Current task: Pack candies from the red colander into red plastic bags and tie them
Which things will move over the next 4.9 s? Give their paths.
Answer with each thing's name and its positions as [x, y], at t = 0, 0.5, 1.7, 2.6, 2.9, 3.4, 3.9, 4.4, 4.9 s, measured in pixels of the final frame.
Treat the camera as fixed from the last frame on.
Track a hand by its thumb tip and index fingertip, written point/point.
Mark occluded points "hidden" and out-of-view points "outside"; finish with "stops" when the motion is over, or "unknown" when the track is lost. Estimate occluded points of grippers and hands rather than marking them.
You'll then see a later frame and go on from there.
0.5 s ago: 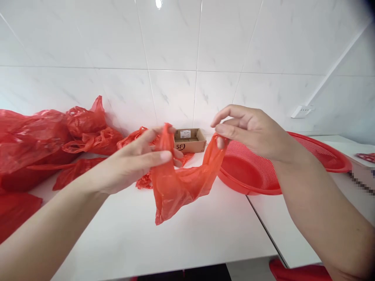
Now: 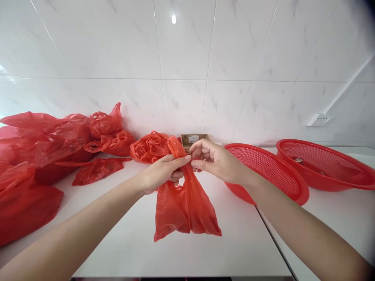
red plastic bag: [185, 203] [185, 190] [176, 191] [187, 200] [187, 206] stops
left hand: [192, 156]/[186, 173] [190, 184]/[190, 182] [162, 189]/[169, 185] [174, 189]/[179, 189] [170, 199]/[176, 199] [167, 217]/[167, 234] [170, 188]/[179, 187] [180, 200]/[183, 191] [177, 200]/[181, 201]
right hand: [192, 160]/[191, 152] [199, 160]/[191, 158] [191, 174]/[191, 179] [197, 180]/[199, 185] [203, 177]/[203, 182] [201, 177]/[201, 182] [206, 172]/[205, 179] [194, 182]/[201, 185] [198, 180]/[203, 183]

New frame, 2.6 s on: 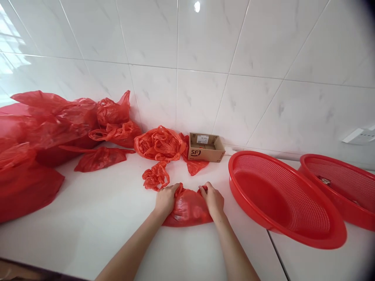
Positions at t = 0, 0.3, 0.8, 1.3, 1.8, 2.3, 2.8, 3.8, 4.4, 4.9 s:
red plastic bag: [189, 208] [188, 215] [187, 220] [190, 221] [192, 219] [190, 218] [189, 214] [191, 220] [195, 224] [151, 196]
left hand: [176, 193]/[181, 194] [170, 205]/[176, 206] [164, 230]/[161, 249] [172, 195]/[181, 194] [180, 208]/[185, 198] [177, 208]/[182, 209] [174, 204]/[179, 200] [172, 209]/[176, 206] [190, 210]/[192, 200] unknown
right hand: [202, 187]/[204, 193] [209, 185]/[209, 191] [207, 185]/[207, 191] [215, 183]/[213, 190] [199, 191]/[207, 196] [204, 188]/[209, 193] [203, 191]/[206, 193] [204, 192]/[210, 198] [204, 191]/[210, 197] [203, 190]/[205, 194]

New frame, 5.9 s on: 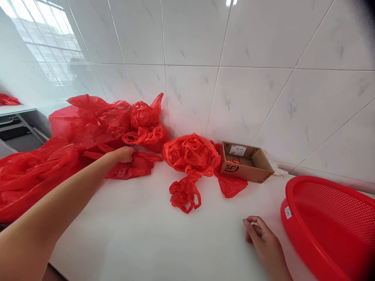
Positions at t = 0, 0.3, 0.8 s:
red plastic bag: [129, 166] [138, 160] [136, 159]
left hand: [141, 157]/[141, 153] [143, 154]/[144, 149] [161, 177]/[162, 167]

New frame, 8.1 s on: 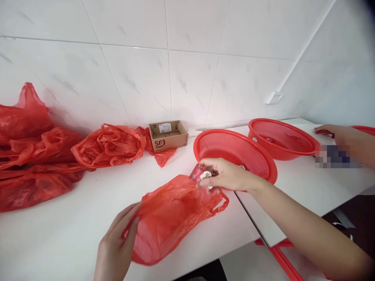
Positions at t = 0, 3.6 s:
red plastic bag: [173, 217] [161, 216]
red candy packet with dark lettering: [202, 176] [165, 211]
left hand: [137, 219]/[141, 206] [159, 248]/[150, 217]
right hand: [199, 187]/[197, 179] [174, 196]/[189, 203]

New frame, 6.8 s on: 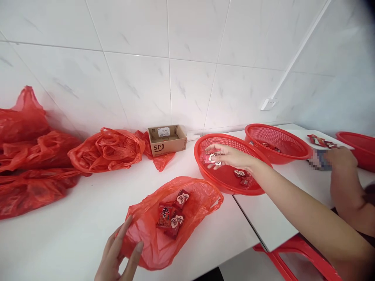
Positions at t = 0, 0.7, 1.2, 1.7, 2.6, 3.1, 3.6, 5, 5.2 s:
red plastic bag: [171, 220] [170, 217] [169, 218] [168, 219] [171, 220] [172, 220] [167, 223] [165, 208] [155, 209]
red candy with white heart label: [213, 158] [174, 211] [174, 211] [174, 211] hidden hidden hidden hidden hidden
red candy with white heart label: [240, 173] [240, 173] [240, 175] [225, 164] [178, 216] [178, 216] [178, 216] hidden hidden
small red wrapped candy: [245, 182] [245, 182] [245, 182] [245, 182] [235, 175] [193, 187] hidden hidden hidden
right hand: [210, 158]/[205, 153] [217, 160]/[213, 155] [242, 186]/[238, 178] [224, 169]/[219, 160] [235, 181]/[233, 177] [198, 186]/[190, 178] [217, 200]/[207, 181] [189, 146]/[187, 137] [188, 147]/[178, 135]

